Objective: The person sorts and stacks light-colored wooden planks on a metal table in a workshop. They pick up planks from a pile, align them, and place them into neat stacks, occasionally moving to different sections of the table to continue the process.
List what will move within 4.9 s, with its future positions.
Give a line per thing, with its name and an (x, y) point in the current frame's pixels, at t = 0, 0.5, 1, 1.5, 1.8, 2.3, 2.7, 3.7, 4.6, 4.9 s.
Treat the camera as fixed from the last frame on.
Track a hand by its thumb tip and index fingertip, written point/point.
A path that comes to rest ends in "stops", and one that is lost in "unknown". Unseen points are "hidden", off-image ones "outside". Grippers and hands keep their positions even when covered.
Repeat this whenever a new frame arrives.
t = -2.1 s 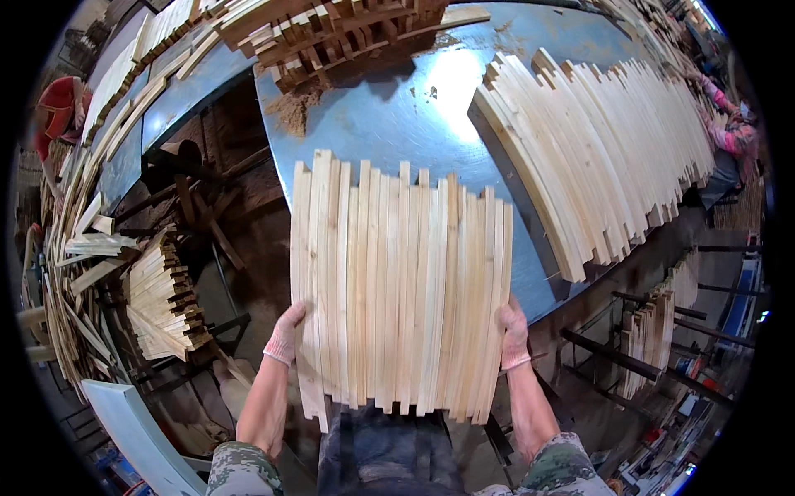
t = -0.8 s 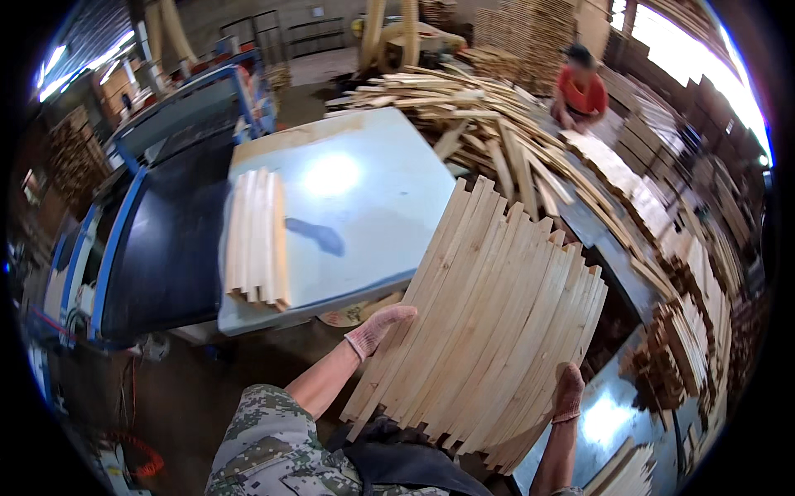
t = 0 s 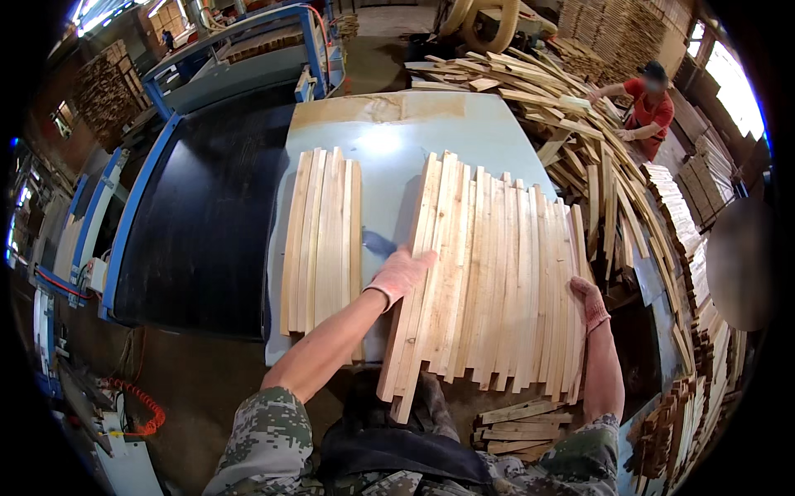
wide bundle of pale wooden planks: (487, 279) (379, 238) (190, 233) (135, 233) (151, 226) (173, 222) hidden hidden hidden hidden
small bundle of pale wooden planks: (322, 242) (299, 242) (176, 236) (130, 234) (128, 223) hidden hidden hidden hidden hidden
left hand: (438, 259)/(415, 251) (300, 258)/(272, 238) (177, 243)/(167, 237) (137, 246)/(125, 243) (135, 247)/(126, 245) (223, 247)/(241, 240) (448, 401)/(457, 396) (624, 359)/(621, 359) (668, 309)/(660, 305) (682, 277)/(679, 262)
right hand: (575, 280)/(568, 281) (532, 248)/(520, 251) (346, 220)/(346, 223) (219, 225)/(223, 225) (211, 228)/(230, 245) (278, 365)/(273, 370) (457, 463)/(453, 468) (535, 443)/(532, 447) (620, 388)/(617, 390) (602, 410)/(598, 409)

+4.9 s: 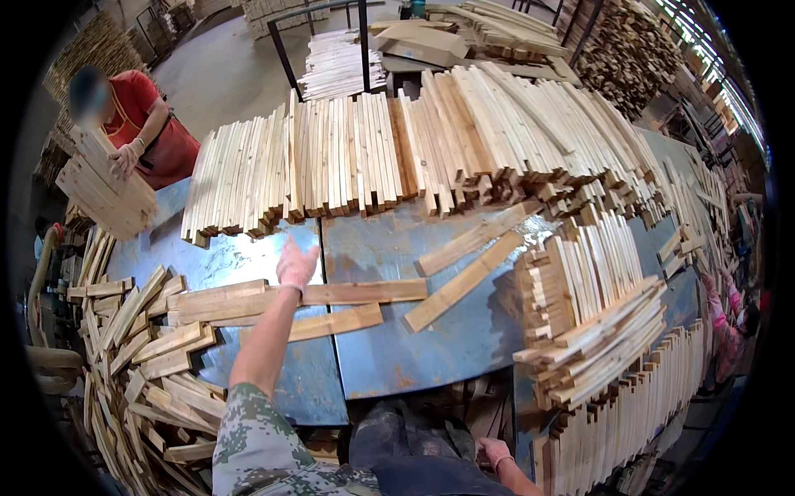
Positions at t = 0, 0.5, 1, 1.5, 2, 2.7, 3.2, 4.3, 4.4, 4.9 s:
single pale wooden plank: (294, 155) (297, 152) (546, 232) (615, 303) hidden hidden hidden hidden hidden hidden
medium bundle of pale wooden planks: (106, 186) (106, 186) (106, 186) (106, 186) (106, 186) (106, 186) (304, 191) (291, 450) (284, 476) outside
left hand: (317, 248)/(289, 238) (296, 187)/(284, 190) (480, 298)/(474, 288) (571, 320)/(561, 308) (325, 295)/(323, 290) (256, 288)/(258, 286) (282, 229)/(276, 219) outside/(273, 489) outside outside
right hand: (482, 442)/(478, 447) (460, 435)/(457, 442) (453, 407)/(452, 409) (459, 427)/(459, 423) (428, 352)/(429, 347) (410, 261)/(419, 254) (359, 203)/(377, 196) (398, 448)/(372, 398) (383, 476)/(350, 434) outside

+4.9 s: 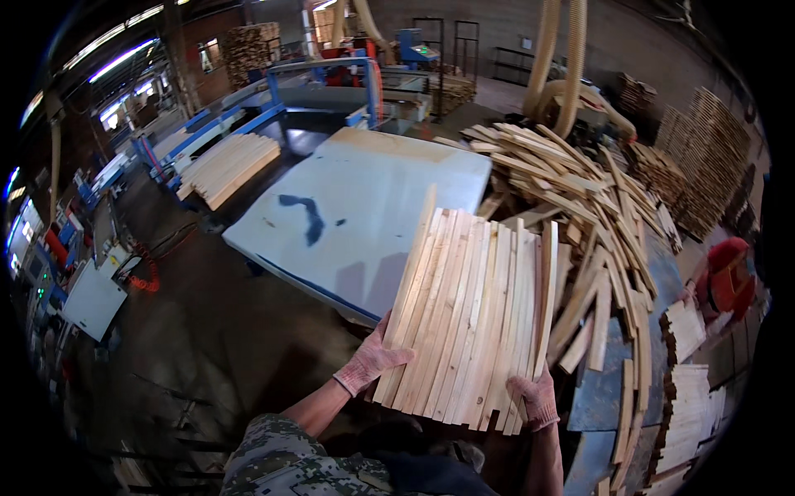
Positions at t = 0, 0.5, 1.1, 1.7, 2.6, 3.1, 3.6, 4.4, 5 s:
medium bundle of pale wooden planks: (470, 316) (358, 267) (338, 223) (286, 191) (302, 203) (286, 199) (286, 198) (325, 126) (325, 126)
small bundle of pale wooden planks: hidden hidden hidden hidden (293, 185) (310, 196) (312, 195) (307, 189) (308, 190)
left hand: (414, 355)/(401, 309) (307, 281)/(313, 258) (294, 230)/(294, 218) (247, 199)/(245, 191) (265, 191)/(265, 176) (262, 192)/(263, 177) (254, 192)/(257, 179) (186, 172)/(178, 163) (184, 170)/(181, 161)
right hand: (513, 379)/(527, 353) (382, 299)/(401, 282) (343, 235)/(364, 229) (276, 201)/(304, 201) (285, 174)/(296, 165) (302, 184)/(313, 175) (281, 189)/(296, 181) (296, 193)/(302, 183) (294, 203)/(306, 190)

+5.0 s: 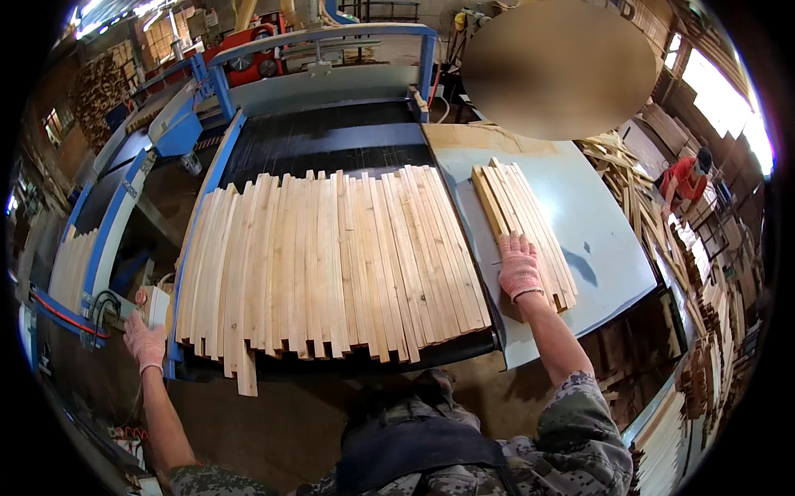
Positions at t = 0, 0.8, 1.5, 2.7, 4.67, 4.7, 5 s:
single thin wooden plank: (498, 229) (490, 224) (447, 176) (440, 125) hidden hidden hidden
left hand: (156, 328)/(133, 311) (334, 444)/(331, 446) (335, 416)/(337, 420) (357, 386)/(360, 393) (576, 399)/(572, 404) (581, 398)/(577, 402) (606, 391)/(601, 395)
right hand: (508, 259)/(505, 235) (506, 280)/(509, 254) (456, 223)/(463, 223) (415, 251)/(415, 243) (510, 489)/(506, 487) (512, 490)/(508, 487) (551, 480)/(540, 482)

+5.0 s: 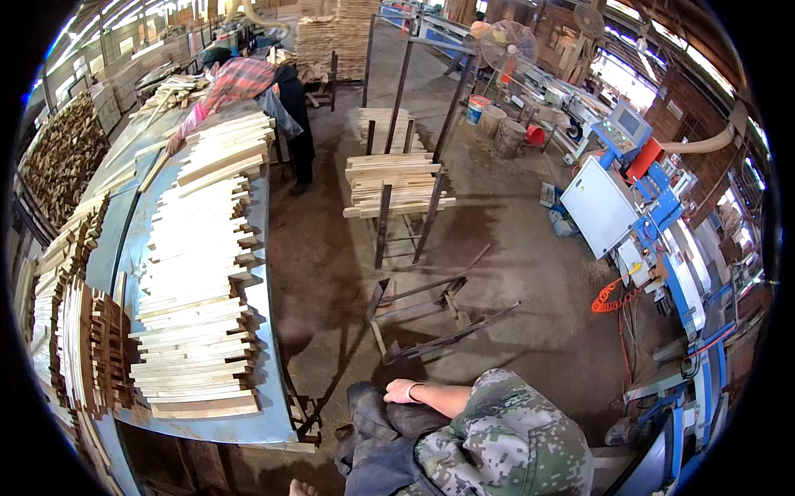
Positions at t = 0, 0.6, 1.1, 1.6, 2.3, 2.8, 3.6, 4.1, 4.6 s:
wide bundle of uneven pale planks: (196, 353) (196, 353) (188, 349) (181, 348) (183, 364) (197, 396) (218, 413) (244, 489) hidden
left hand: (294, 480)/(303, 479) (249, 425)/(251, 425) (229, 421)/(237, 421) (215, 421)/(226, 425) (209, 424)/(216, 447) (241, 457)/(251, 450) (256, 449)/(259, 444) outside outside
right hand: (386, 399)/(392, 396) (278, 331)/(279, 311) (236, 301)/(243, 276) (250, 322)/(254, 301) (195, 305)/(206, 293) (223, 332)/(223, 328) (228, 336)/(233, 336) (210, 397)/(214, 393) outside

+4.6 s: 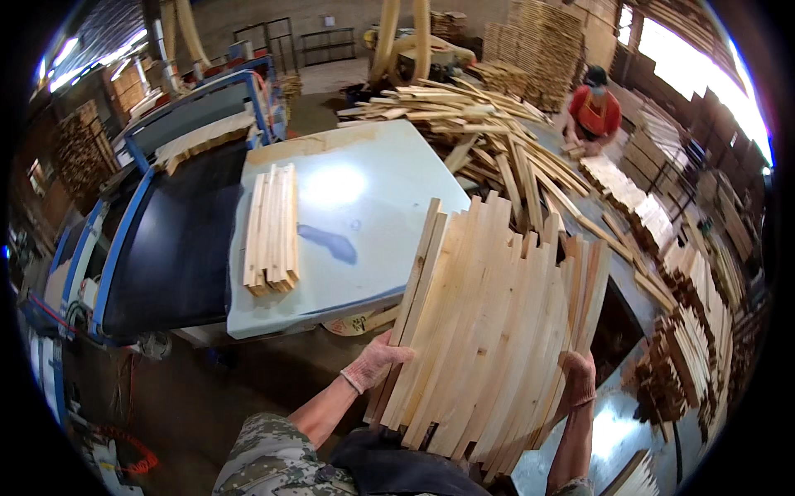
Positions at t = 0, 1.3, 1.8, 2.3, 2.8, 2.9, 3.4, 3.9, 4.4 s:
small bundle of pale wooden planks: (272, 228) (272, 228) (277, 221) (172, 245) (102, 258) (99, 260) (120, 230) hidden hidden
wide bundle of uneven pale planks: (491, 332) (374, 213) (364, 217) (215, 229) (140, 252) (135, 253) (159, 226) (159, 226) hidden
left hand: (412, 354)/(418, 333) (314, 210)/(292, 207) (273, 243)/(248, 236) (185, 264)/(171, 260) (148, 379)/(152, 381) (176, 405)/(180, 407) (235, 377)/(238, 381) (290, 371)/(288, 376) (381, 355)/(370, 356)
right hand: (571, 357)/(567, 336) (430, 194)/(443, 198) (426, 204)/(438, 215) (310, 233)/(320, 235) (187, 255)/(202, 252) (184, 253)/(199, 251) (192, 320)/(193, 317) (423, 415)/(420, 421) (424, 467)/(423, 470)

